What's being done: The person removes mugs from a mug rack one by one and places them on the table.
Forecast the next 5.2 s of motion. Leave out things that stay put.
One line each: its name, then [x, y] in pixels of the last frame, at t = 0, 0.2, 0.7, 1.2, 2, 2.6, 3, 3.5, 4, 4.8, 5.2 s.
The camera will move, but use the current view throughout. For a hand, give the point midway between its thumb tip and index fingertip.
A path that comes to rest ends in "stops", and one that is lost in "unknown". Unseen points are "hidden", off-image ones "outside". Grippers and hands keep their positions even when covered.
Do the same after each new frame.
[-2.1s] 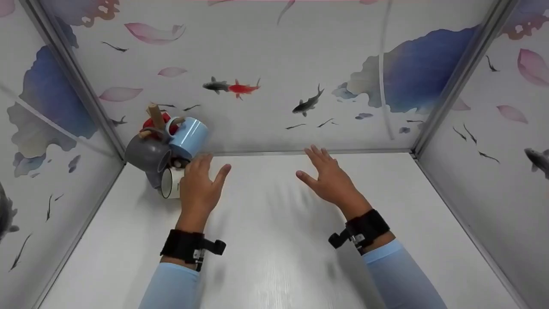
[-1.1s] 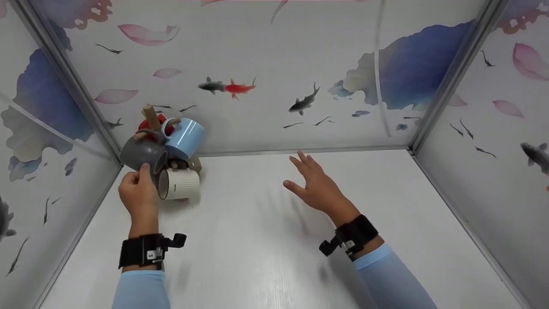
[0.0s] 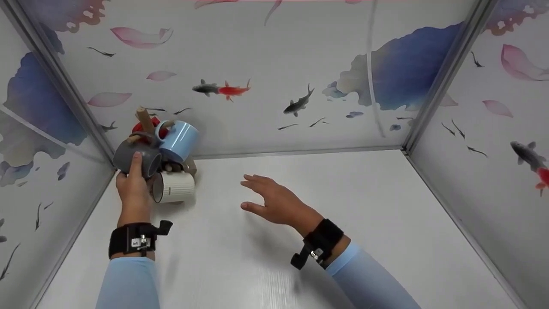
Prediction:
dark gray mug: [136, 158] [135, 157] [130, 158] [123, 162] [188, 157] [262, 177] [271, 182] [273, 184] [280, 188] [313, 171] [349, 167]
left hand: [139, 159] [138, 158] [134, 157] [125, 163] [190, 158] [264, 177] [274, 184] [278, 186] [283, 190] [295, 195] [306, 206]

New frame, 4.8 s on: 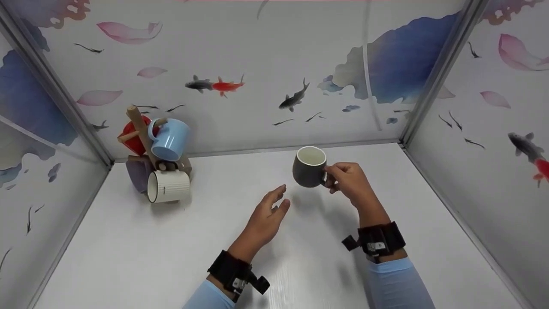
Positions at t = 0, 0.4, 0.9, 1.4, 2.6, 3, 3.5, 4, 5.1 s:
dark gray mug: [310, 167] [346, 162] [373, 168] [385, 172] stops
left hand: [292, 192] [303, 202] [312, 210] [322, 218] [323, 225] [324, 227] [325, 229] [324, 229] [267, 180]
right hand: [329, 175] [361, 172] [387, 175] [400, 176] [403, 181] [403, 182] [405, 180] [414, 172] [343, 154]

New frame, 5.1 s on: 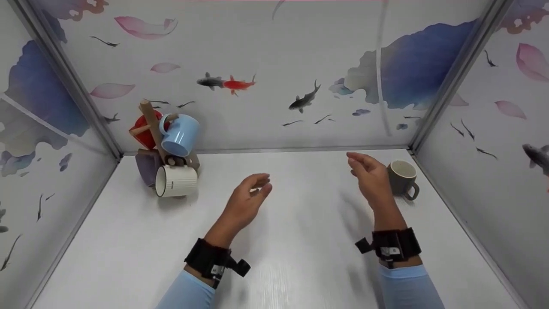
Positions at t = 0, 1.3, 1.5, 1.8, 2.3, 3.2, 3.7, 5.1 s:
left hand: [275, 180] [158, 107] [159, 109] [158, 111] [158, 111] [158, 110] [166, 112] [168, 110]
right hand: [352, 158] [295, 173] [292, 176] [289, 177] [290, 177] [290, 177] [284, 182] [262, 179]

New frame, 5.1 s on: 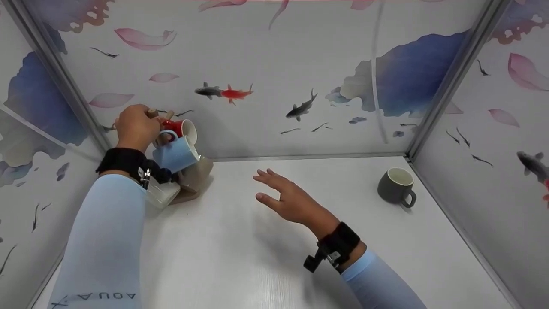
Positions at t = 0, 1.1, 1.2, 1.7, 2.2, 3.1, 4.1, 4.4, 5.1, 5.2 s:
light blue mug: [177, 154] [173, 156] [173, 156] [172, 156] [173, 155] [177, 155] [251, 168] [264, 172] [273, 180] [274, 181]
wooden mug rack with mugs: [162, 143] [164, 154] stops
left hand: [165, 120] [148, 125] [148, 131] [167, 151] [172, 161] [177, 162] [250, 175] [263, 180] [274, 187] [275, 188]

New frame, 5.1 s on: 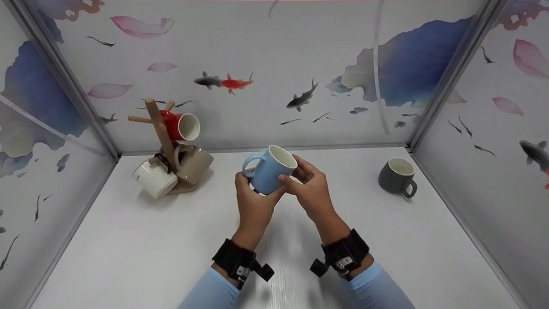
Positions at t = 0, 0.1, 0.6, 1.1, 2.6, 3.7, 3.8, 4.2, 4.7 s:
light blue mug: [274, 170] [275, 171] [284, 168] [281, 176] [269, 166] [277, 170] [278, 171] [298, 164] [335, 157]
left hand: [275, 177] [276, 178] [266, 172] [272, 171] [271, 175] [276, 179] [277, 179] [281, 179] [308, 201]
right hand: [289, 166] [289, 166] [297, 163] [293, 170] [296, 172] [297, 181] [299, 181] [316, 175] [351, 168]

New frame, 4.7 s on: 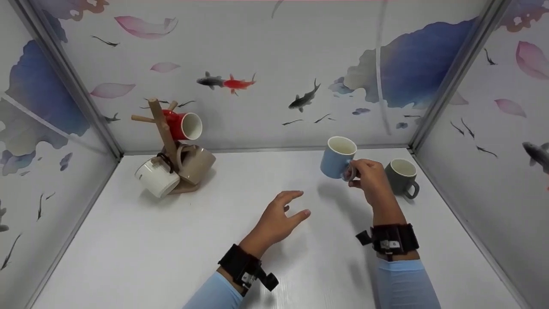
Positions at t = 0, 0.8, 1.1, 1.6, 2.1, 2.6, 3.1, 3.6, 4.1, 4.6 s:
light blue mug: [338, 157] [361, 173] [363, 174] [365, 177] stops
left hand: [310, 202] [325, 217] [329, 222] [330, 225] [327, 226] [324, 223] [317, 218] [303, 201] [281, 179] [262, 170]
right hand: [354, 168] [373, 178] [374, 178] [378, 182] [380, 184] [381, 186] [386, 180] [364, 153] [334, 155] [309, 166]

